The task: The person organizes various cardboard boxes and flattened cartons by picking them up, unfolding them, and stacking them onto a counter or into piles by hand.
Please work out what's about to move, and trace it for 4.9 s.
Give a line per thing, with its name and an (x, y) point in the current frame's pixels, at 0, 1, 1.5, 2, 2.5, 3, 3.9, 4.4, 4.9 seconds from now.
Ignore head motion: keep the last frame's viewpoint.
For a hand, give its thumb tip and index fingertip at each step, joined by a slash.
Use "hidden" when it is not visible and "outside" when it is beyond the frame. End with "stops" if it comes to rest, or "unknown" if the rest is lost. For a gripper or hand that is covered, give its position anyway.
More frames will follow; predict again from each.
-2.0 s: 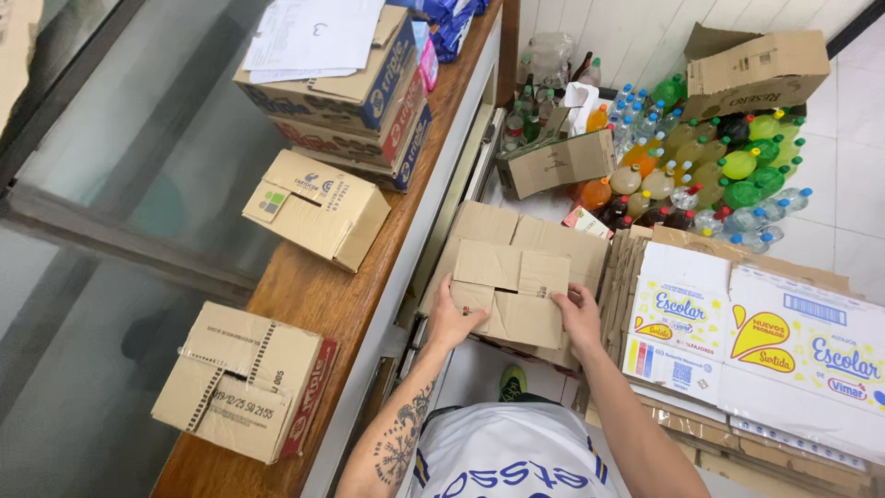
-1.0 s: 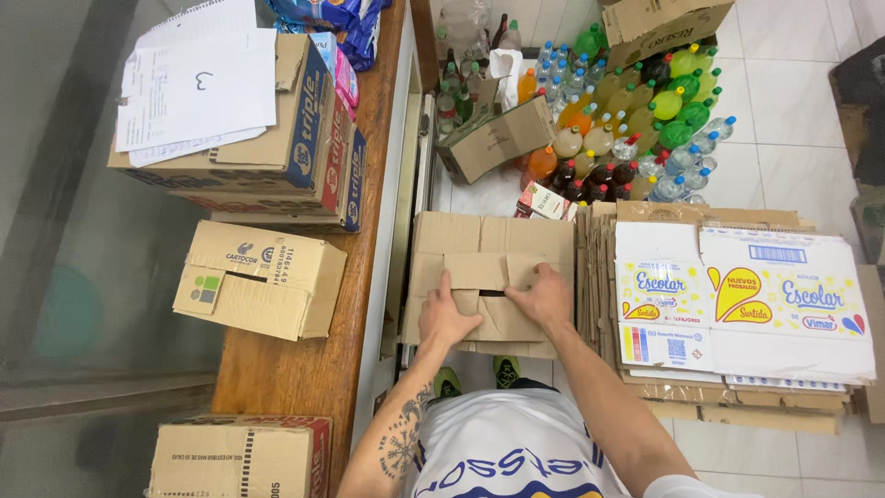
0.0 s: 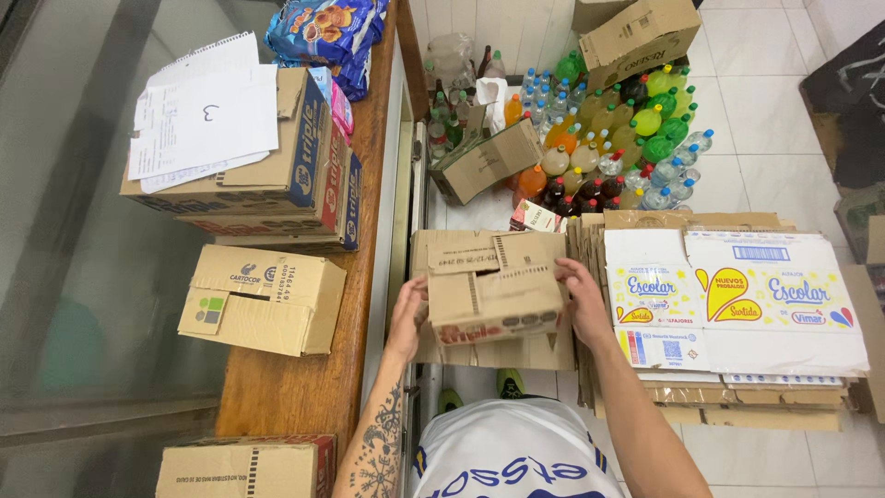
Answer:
brown cardboard box with red 'triple' print: (494, 288) (492, 305) (486, 297) (491, 306) (592, 323) (761, 306) (728, 297) stops
brown cardboard box with red 'triple' print: (246, 470) (246, 470) (246, 470) (246, 470) (246, 470) (246, 470) (246, 470) (246, 470) (264, 472)
left hand: (419, 287)/(428, 279) (471, 325)/(428, 274) (416, 293)/(407, 276) (427, 268)/(403, 255) (482, 279)/(462, 259) (617, 291)/(585, 259) (542, 368)/(516, 355) outside outside
right hand: (566, 274)/(556, 260) (502, 292)/(537, 282) (578, 316)/(563, 289) (565, 336)/(562, 325) (693, 331)/(702, 309) (845, 331)/(864, 303) (691, 325)/(687, 317) (521, 382)/(511, 379) outside

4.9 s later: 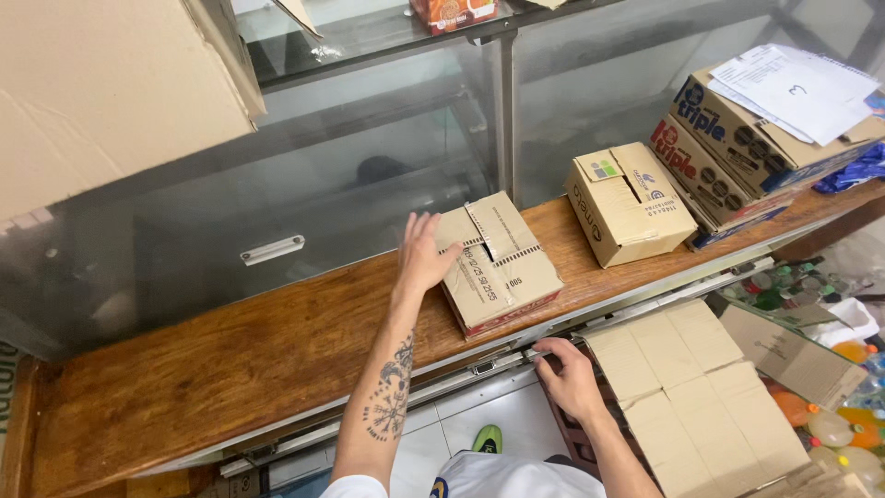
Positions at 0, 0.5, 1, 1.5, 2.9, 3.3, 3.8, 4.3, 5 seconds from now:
brown cardboard box with red 'triple' print: (494, 263) (547, 294) (628, 365) (694, 405) (703, 399) (728, 402) (729, 395) (713, 395) (725, 399)
left hand: (462, 245)/(439, 214) (501, 284)/(481, 271) (620, 345)/(609, 288) (692, 388)/(698, 335) (724, 341)/(704, 344) (727, 342)/(723, 324) (752, 379)/(753, 318) (731, 391)/(756, 331) (737, 338)/(742, 311)
right hand: (538, 358)/(534, 348) (599, 346)/(596, 334) (705, 389)/(685, 400) (748, 414)/(782, 441) (851, 462)/(808, 446) (866, 489)/(839, 460) (791, 431)/(831, 441) (769, 394)/(824, 437) (840, 458)/(811, 459)

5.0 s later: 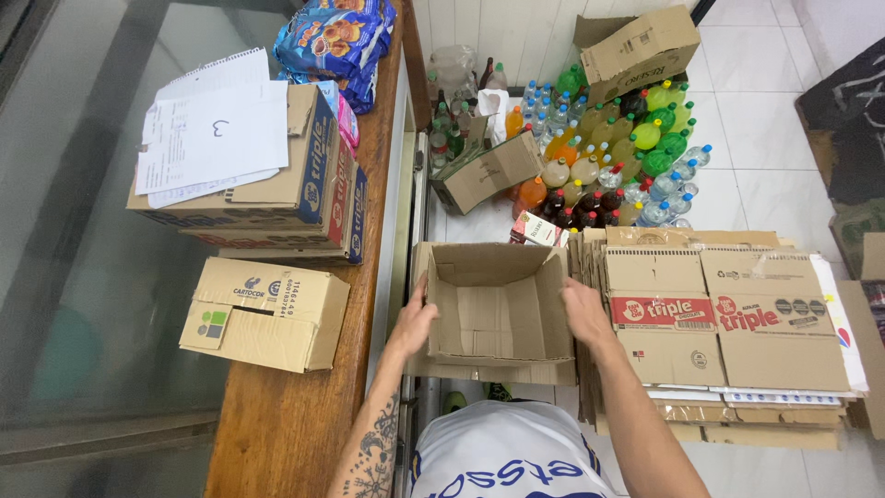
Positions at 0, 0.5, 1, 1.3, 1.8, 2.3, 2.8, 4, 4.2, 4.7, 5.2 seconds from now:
brown cardboard box with red 'triple' print: (494, 307) (490, 320) (503, 309) (526, 343) (590, 347) (711, 331) (754, 321) (702, 312) stops
small tan 'meta' Cartocor cardboard box: (264, 314) (264, 314) (264, 314) (264, 314) (264, 314) (264, 314) (264, 314) (264, 314) (264, 314) (266, 305) (294, 314)
left hand: (441, 310)/(426, 273) (413, 284)/(400, 284) (429, 269)/(426, 263) (453, 275)/(422, 247) (491, 297)/(492, 282) (574, 315)/(561, 297) (637, 318)/(614, 291) (520, 329)/(502, 300) (401, 342)/(374, 316) (197, 337)/(179, 323) (256, 347)/(202, 322)
right hand: (557, 294)/(553, 302) (609, 367)/(566, 308) (560, 359)/(562, 349) (606, 376)/(607, 363) (684, 384)/(699, 359) (803, 365)/(824, 337) (813, 337)/(835, 319) (682, 343)/(684, 320) (611, 344)/(607, 323) (484, 345)/(478, 333) (450, 360)/(445, 348)

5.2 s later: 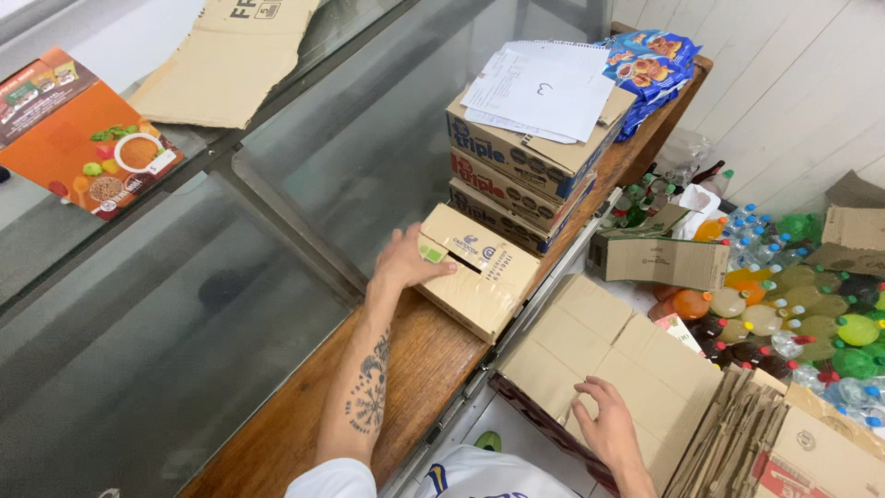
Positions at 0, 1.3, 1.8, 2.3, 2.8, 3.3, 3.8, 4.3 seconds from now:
small tan 'meta' Cartocor cardboard box: (474, 268) (602, 386) (612, 391) (608, 396) (610, 395) (608, 404) (623, 376) (622, 382)
left hand: (453, 274)/(421, 229) (618, 388)/(575, 336) (619, 389)/(593, 339) (611, 393)/(588, 343) (608, 386)/(587, 348) (578, 372)/(573, 361) (576, 316)/(588, 334) (576, 344)/(580, 340)
right hand: (575, 401)/(574, 388) (679, 435)/(687, 416) (648, 410)/(688, 407) (641, 396)/(678, 413) (651, 398)/(675, 409) (694, 424)/(677, 437) (745, 432)/(710, 415) (714, 440)/(716, 416)

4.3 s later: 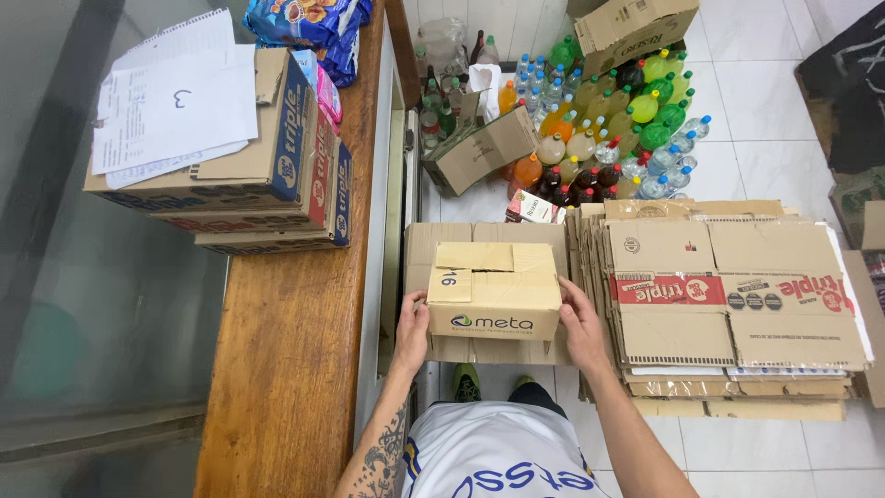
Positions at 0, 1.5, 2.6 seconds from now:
left hand: (423, 303)/(431, 292) (472, 314)/(440, 270) (422, 290)/(424, 275)
right hand: (566, 302)/(560, 278) (517, 294)/(549, 274) (542, 356)/(561, 334)

